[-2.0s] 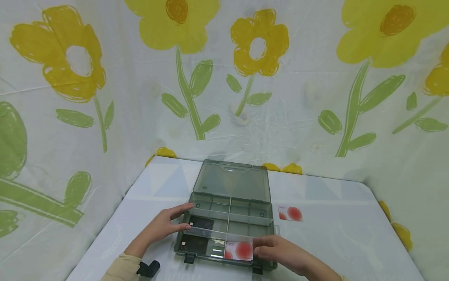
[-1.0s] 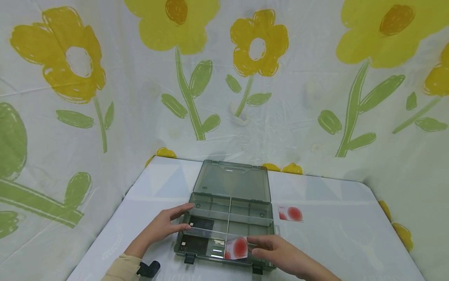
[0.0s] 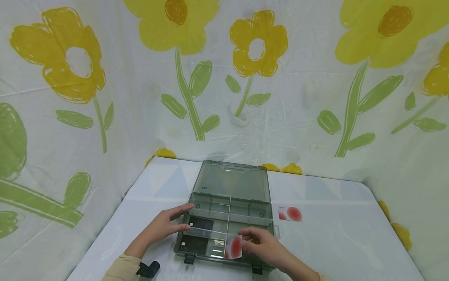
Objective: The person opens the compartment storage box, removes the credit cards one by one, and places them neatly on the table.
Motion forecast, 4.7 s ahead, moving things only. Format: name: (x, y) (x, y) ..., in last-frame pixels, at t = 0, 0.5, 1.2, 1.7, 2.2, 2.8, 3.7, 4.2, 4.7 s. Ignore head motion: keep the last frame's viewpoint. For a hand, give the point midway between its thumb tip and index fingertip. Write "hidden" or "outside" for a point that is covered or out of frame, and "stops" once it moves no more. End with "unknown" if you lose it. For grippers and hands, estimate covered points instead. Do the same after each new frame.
red and white card: (234, 247) (235, 248) (239, 248) (251, 243) (275, 230) (297, 224) (293, 229) stops
right hand: (237, 241) (235, 245) (240, 245) (254, 238) (278, 224) (299, 220) (296, 230) stops

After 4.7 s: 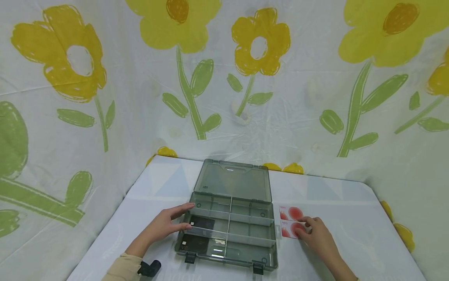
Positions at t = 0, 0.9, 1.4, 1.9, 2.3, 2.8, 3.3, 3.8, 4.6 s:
right hand: (297, 228) (269, 223) (246, 222) (223, 219) (214, 217) (207, 219) (206, 219) (210, 215) (203, 210)

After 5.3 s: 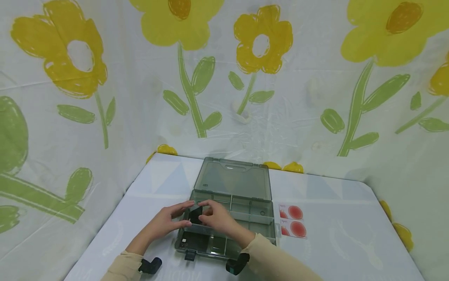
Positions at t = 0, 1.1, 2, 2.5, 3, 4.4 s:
black chip card: (196, 216) (205, 214) (244, 214) (279, 210) (306, 210) (317, 216)
right hand: (196, 213) (210, 210) (250, 209) (286, 206) (312, 207) (324, 214)

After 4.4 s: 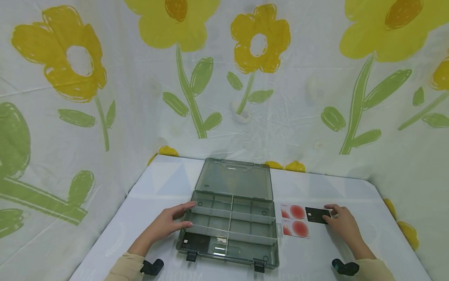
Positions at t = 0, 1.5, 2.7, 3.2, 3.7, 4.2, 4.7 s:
right hand: (326, 213) (253, 217) (208, 237) (204, 239) (205, 238) (203, 235) (200, 231)

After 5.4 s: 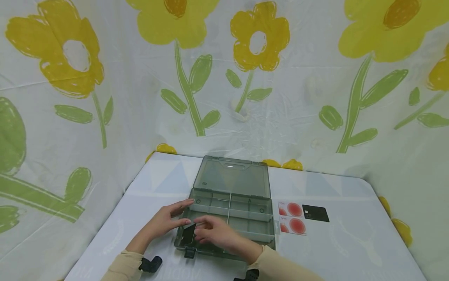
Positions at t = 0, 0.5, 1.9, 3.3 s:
black chip card: (188, 236) (188, 237) (213, 233) hidden
right hand: (191, 228) (190, 232) (216, 227) unknown

